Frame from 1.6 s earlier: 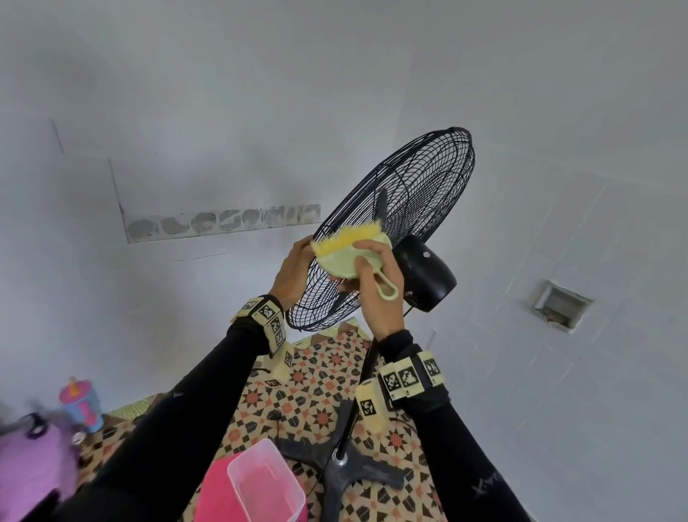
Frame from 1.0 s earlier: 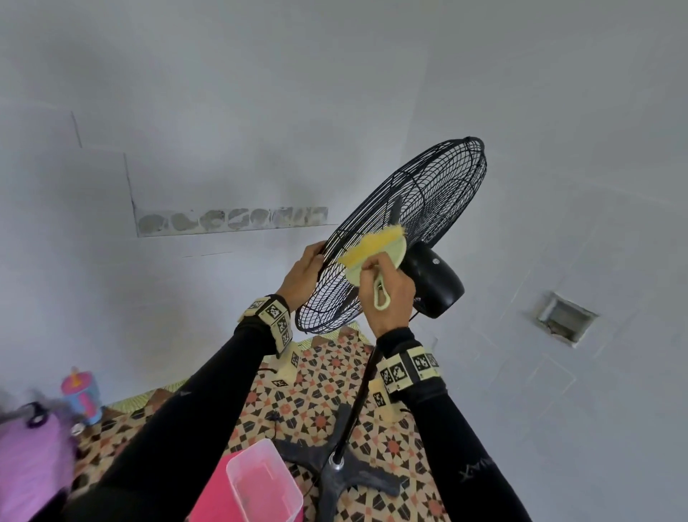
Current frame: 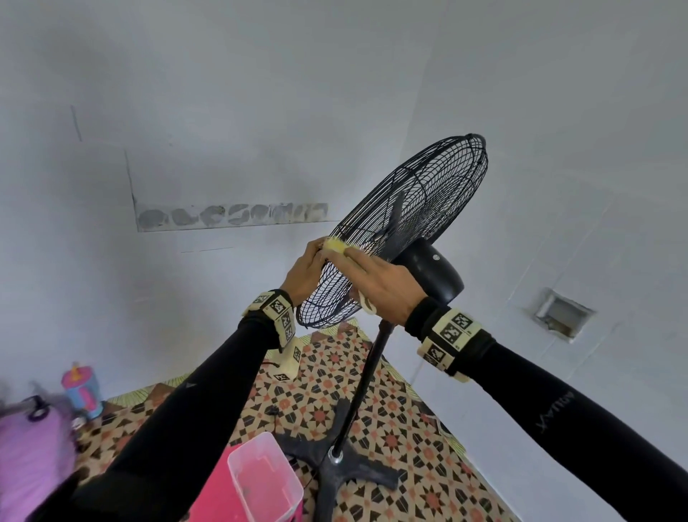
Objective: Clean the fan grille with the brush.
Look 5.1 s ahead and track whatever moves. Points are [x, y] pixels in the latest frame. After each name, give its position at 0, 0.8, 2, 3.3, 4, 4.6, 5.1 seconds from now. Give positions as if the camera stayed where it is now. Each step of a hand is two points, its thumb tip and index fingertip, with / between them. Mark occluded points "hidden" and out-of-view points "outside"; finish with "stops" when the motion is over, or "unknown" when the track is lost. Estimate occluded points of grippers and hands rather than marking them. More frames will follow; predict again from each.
yellow scrub brush: [339, 251] [340, 278] [321, 281] [345, 278] [339, 303] [373, 276] [354, 296]
left hand: [327, 247]/[331, 241] [307, 230]/[328, 238] [313, 226]/[331, 237] [318, 232]/[333, 238] [334, 235]/[335, 246] [359, 230]/[335, 241] [361, 231]/[339, 241]
right hand: [361, 291]/[339, 251] [344, 322]/[330, 305] [320, 325]/[318, 323] [328, 304]/[329, 282] [333, 334]/[326, 311] [369, 301]/[359, 279] [358, 325]/[345, 306]

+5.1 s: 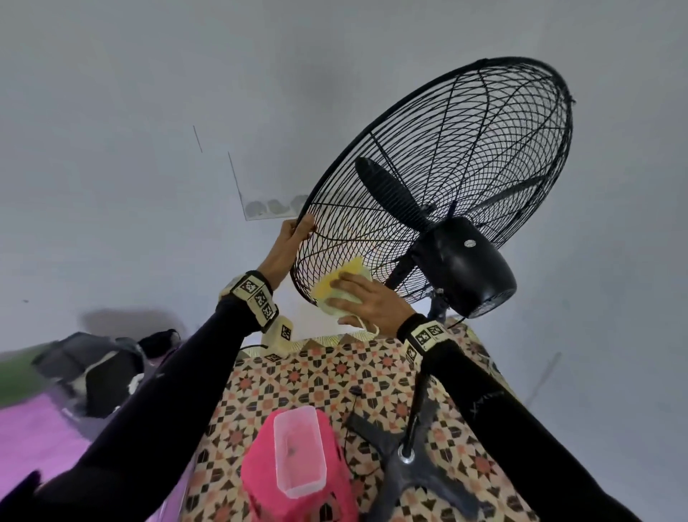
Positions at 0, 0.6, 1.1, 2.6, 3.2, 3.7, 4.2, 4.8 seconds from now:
yellow scrub brush: [340, 285] [371, 275] [367, 263] [380, 258] [375, 279] [399, 249] [392, 265] [417, 240]
left hand: [313, 211]/[312, 224] [310, 217]/[312, 228] [310, 218]/[309, 229] [334, 240]/[313, 222] stops
right hand: [338, 318]/[330, 295] [394, 274]/[396, 276] [368, 281]/[370, 275] [398, 256]/[395, 259] [396, 263]/[390, 268] [422, 244]/[417, 249] [415, 264]/[408, 267] [403, 258]/[402, 258]

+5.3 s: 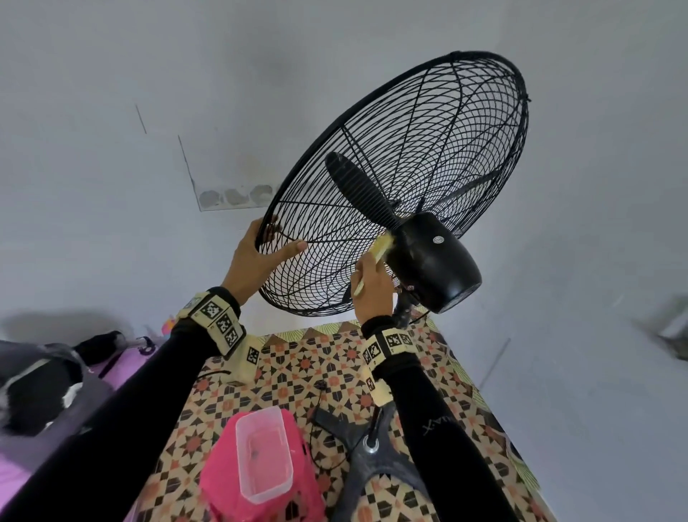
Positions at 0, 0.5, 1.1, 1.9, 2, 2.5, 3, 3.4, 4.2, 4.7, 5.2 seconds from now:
yellow scrub brush: [377, 250] [370, 263] [345, 280] [347, 282] [317, 288] [291, 312] [269, 306] [278, 314] [260, 312] [273, 325] [292, 318]
left hand: [301, 241]/[278, 219] [302, 241]/[278, 219] [300, 242]/[276, 219] [304, 241]/[278, 218] [301, 241]/[276, 218] [285, 265]/[276, 229] [269, 261]/[272, 234] [273, 262]/[276, 233] [275, 261]/[277, 233] [279, 270]/[274, 228] [277, 277]/[275, 243]
right hand: [358, 274]/[358, 269] [363, 264]/[364, 260] [360, 266]/[359, 271] [359, 285]/[357, 281] [328, 288]/[326, 283] [313, 303]/[305, 305] [282, 315]/[281, 315] [273, 330]/[270, 321] [259, 318]/[261, 314] [273, 330]/[280, 325] [276, 329]/[282, 322]

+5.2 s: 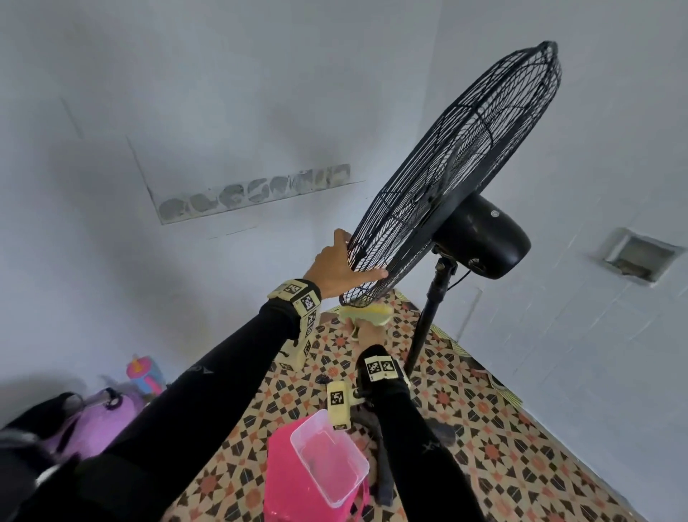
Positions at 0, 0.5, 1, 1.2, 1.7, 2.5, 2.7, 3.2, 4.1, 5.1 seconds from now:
yellow scrub brush: [365, 314] [361, 305] [361, 308] [369, 300] [376, 296] [390, 300] [404, 290] [410, 281] [404, 291] [425, 285]
left hand: [388, 274]/[354, 242] [384, 272]/[348, 241] [384, 272]/[350, 240] [384, 272]/[350, 241] [385, 267]/[353, 238] [394, 268]/[348, 248] [400, 268]/[348, 248] [397, 268]/[348, 248] stops
right hand: [353, 329]/[354, 321] [351, 317]/[356, 306] [360, 321]/[356, 320] [366, 312]/[356, 313] [375, 309]/[370, 306] [396, 309]/[390, 298] [403, 296]/[398, 275] [409, 294]/[417, 297] [399, 300]/[397, 299] [431, 292]/[437, 283]

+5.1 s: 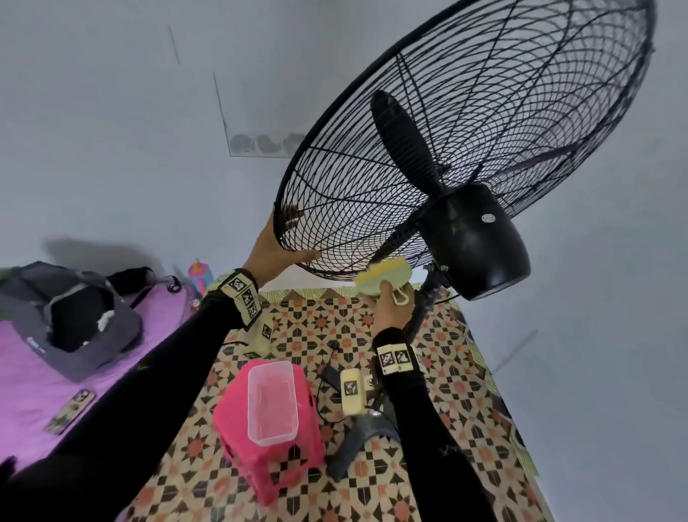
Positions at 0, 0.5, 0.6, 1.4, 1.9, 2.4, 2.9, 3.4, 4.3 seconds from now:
yellow scrub brush: [383, 277] [387, 263] [387, 260] [383, 253] [387, 264] [373, 252] [399, 247] [395, 249] [362, 270]
right hand: [381, 285]/[403, 281] [388, 270]/[410, 272] [389, 267]/[410, 266] [392, 278]/[402, 257] [398, 279]/[406, 263] [383, 270]/[394, 251] [407, 267]/[424, 247] [396, 264]/[410, 243] [370, 279]/[384, 260]

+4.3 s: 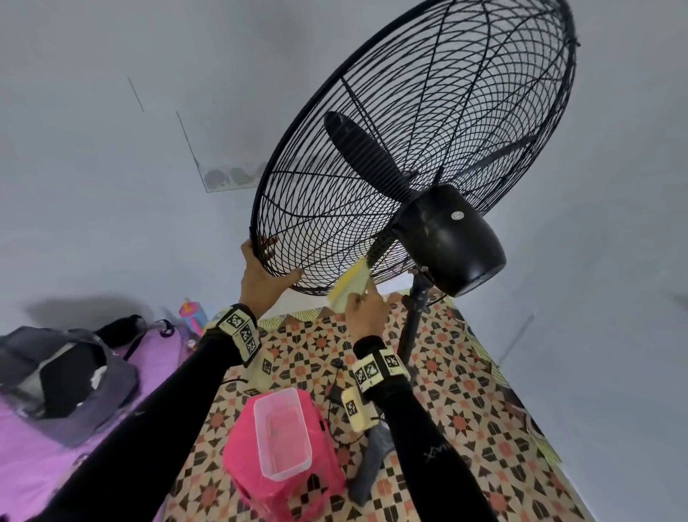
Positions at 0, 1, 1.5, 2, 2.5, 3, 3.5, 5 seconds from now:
yellow scrub brush: [349, 284] [328, 300] [318, 310] [299, 306] [317, 312] [299, 310] [340, 297] [345, 300]
left hand: [302, 270]/[265, 241] [302, 278]/[276, 238] [298, 282]/[288, 242] [296, 282]/[285, 246] [297, 280]/[287, 244] [297, 279]/[287, 236] [301, 280]/[290, 240] [315, 286]/[297, 265]
right hand: [359, 292]/[370, 271] [339, 306]/[346, 297] [329, 322]/[341, 316] [290, 318]/[315, 313] [312, 329]/[332, 324] [310, 323]/[326, 316] [341, 311]/[357, 303] [330, 314]/[327, 315]

